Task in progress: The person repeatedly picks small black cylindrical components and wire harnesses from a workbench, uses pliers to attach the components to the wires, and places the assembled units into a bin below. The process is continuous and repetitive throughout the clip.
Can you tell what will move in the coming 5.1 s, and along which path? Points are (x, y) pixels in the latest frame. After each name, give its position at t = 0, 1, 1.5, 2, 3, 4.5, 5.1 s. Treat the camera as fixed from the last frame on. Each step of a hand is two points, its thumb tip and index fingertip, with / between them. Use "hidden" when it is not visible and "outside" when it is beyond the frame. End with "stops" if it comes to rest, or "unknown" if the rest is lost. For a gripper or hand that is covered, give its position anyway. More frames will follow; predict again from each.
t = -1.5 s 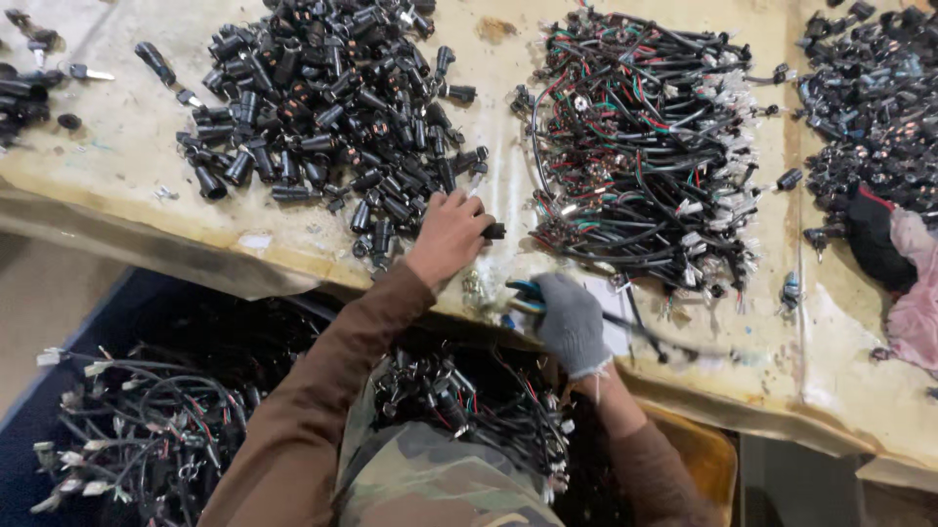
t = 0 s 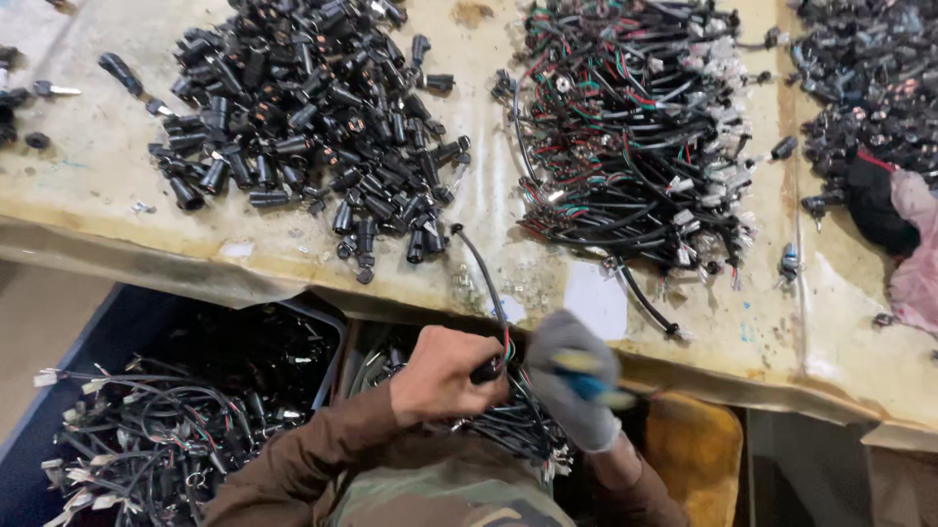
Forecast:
blue-handled pliers: (586, 384) (512, 247) (506, 296) (507, 288) (524, 380) (552, 269) (511, 277)
black wire harness: (487, 285) (503, 420) hidden hidden hidden hidden hidden
black cylindrical lock barrel: hidden hidden hidden (452, 229) (481, 387) hidden hidden
black wire harness: hidden hidden (580, 237) (590, 230) (495, 283) hidden hidden
black cylindrical lock barrel: hidden hidden hidden hidden (410, 252) (410, 252) (468, 325)
black wire harness: hidden hidden hidden hidden hidden (595, 252) (604, 227)
left hand: (501, 389)/(489, 371) (448, 453)/(476, 419) (448, 247)/(426, 232) (461, 254)/(443, 229) (493, 411)/(487, 385) (427, 281)/(398, 235) (468, 330)/(495, 317)
right hand: (510, 370)/(530, 366) (518, 245)/(526, 237) (497, 301)/(512, 282) (496, 306)/(511, 282) (492, 385)/(493, 366) (519, 261)/(518, 262) (503, 275)/(517, 269)

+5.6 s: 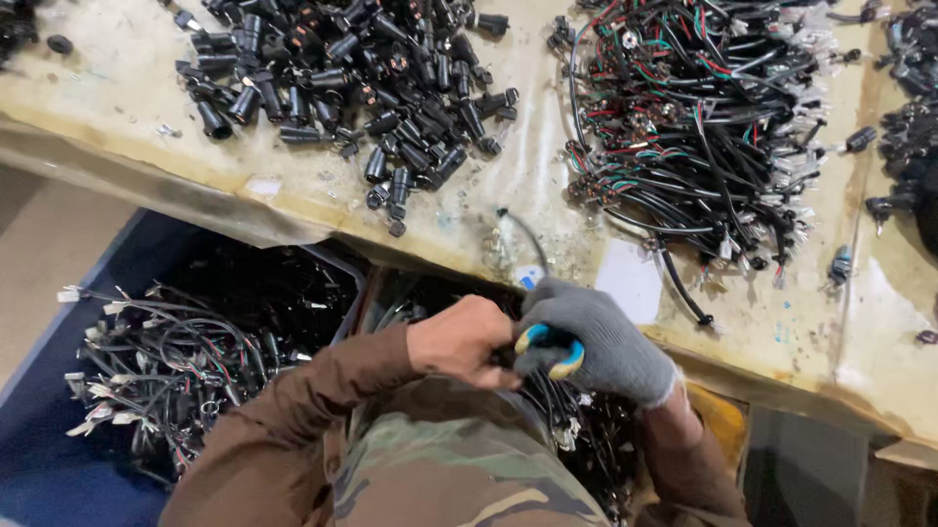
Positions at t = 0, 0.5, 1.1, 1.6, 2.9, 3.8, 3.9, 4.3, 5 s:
blue-handled pliers: (548, 350) (665, 381) (637, 224) (562, 214) (676, 226) (686, 335) (681, 333) (668, 364) (641, 200)
black cylindrical lock barrel: (506, 353) (533, 395) (447, 380) hidden hidden hidden hidden hidden hidden
black wire harness: (531, 246) (564, 299) (539, 406) hidden hidden hidden hidden hidden hidden
black cylindrical lock barrel: hidden hidden hidden (471, 223) (515, 286) (558, 340) (564, 370) (555, 368) (486, 239)
black wire harness: hidden hidden hidden (656, 245) (641, 220) (623, 281) (644, 281) (636, 287) (583, 208)
left hand: (515, 384)/(515, 353) (541, 418)/(545, 383) (466, 428)/(486, 422) (484, 229)/(479, 222) (516, 271)/(523, 275) (554, 363)/(558, 337) (559, 388)/(568, 356) (554, 392)/(550, 361) (497, 238)/(508, 220)
right hand: (524, 365)/(529, 336) (645, 386)/(626, 382) (594, 225)/(595, 233) (544, 211)/(551, 205) (635, 215)/(637, 216) (669, 330)/(647, 332) (693, 338)/(654, 347) (649, 361)/(615, 370) (625, 196)/(654, 190)

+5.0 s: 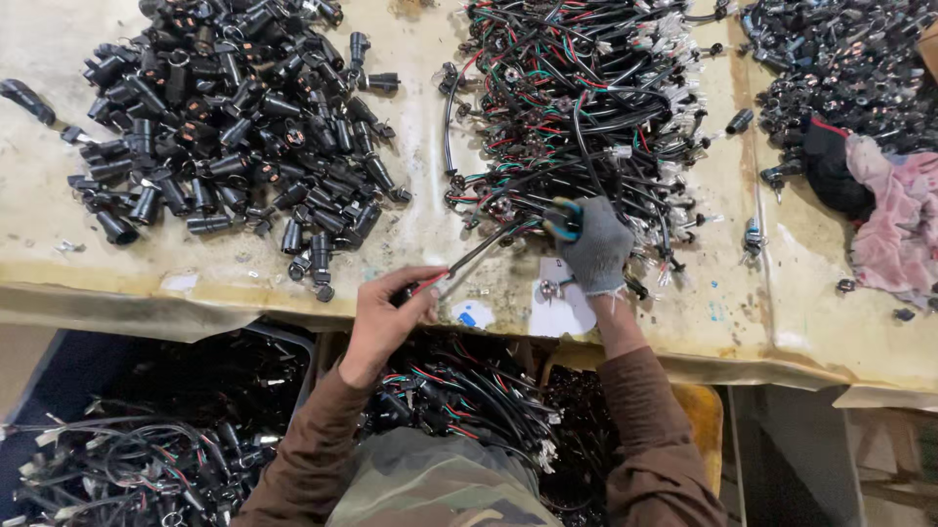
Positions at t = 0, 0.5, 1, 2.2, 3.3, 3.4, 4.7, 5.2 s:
blue-handled pliers: (563, 220) (573, 225) (563, 227) (441, 263) (616, 376) (557, 396) (534, 241) (464, 263)
black cylindrical lock barrel: (402, 294) (438, 317) (428, 431) (407, 426) stops
black wire harness: (481, 249) (517, 291) (502, 435) (482, 429) stops
black cylindrical lock barrel: hidden hidden hidden (366, 218) (463, 342) (478, 378) (393, 457) hidden
black wire harness: hidden hidden hidden (506, 218) (566, 274) (520, 340) (464, 474) hidden
left hand: (429, 286)/(437, 266) (471, 320)/(487, 305) (420, 459)/(458, 436) (393, 221)/(367, 205) (480, 364)/(485, 331) (494, 402)/(499, 367) (415, 495)/(441, 476) (437, 212)/(418, 178)
right hand: (548, 219)/(572, 209) (556, 219)/(577, 204) (543, 216)/(558, 207) (453, 284)/(441, 252) (529, 358)/(551, 347) (521, 392)/(509, 376) (502, 248)/(503, 252) (476, 282)/(465, 257)

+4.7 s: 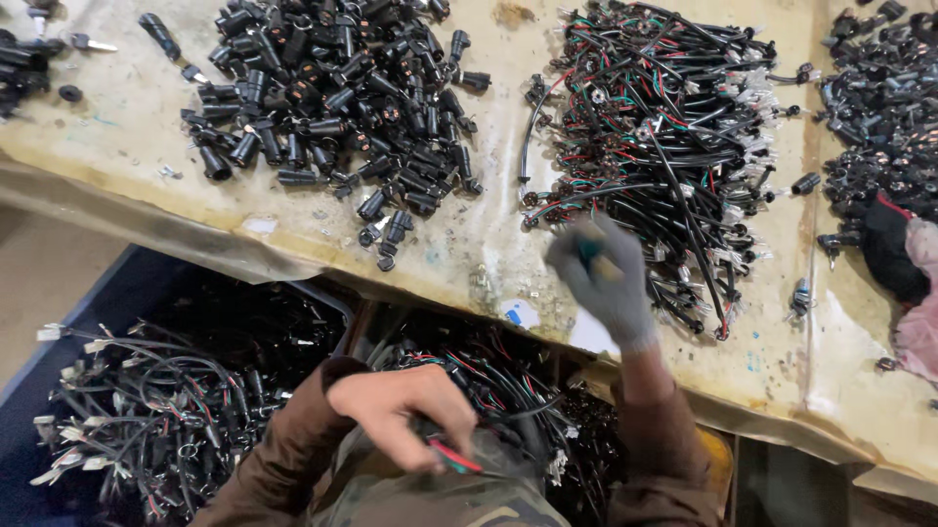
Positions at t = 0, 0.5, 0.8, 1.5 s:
blue-handled pliers: (591, 250) (507, 263) (526, 277) (591, 298)
black wire harness: hidden (571, 217) (582, 223) (602, 225)
left hand: (442, 470)/(467, 458) (494, 209)/(481, 174) (483, 174)/(488, 154) (511, 326)/(521, 292)
right hand: (558, 252)/(559, 256) (514, 284)/(509, 258) (526, 288)/(522, 263) (543, 298)/(560, 288)

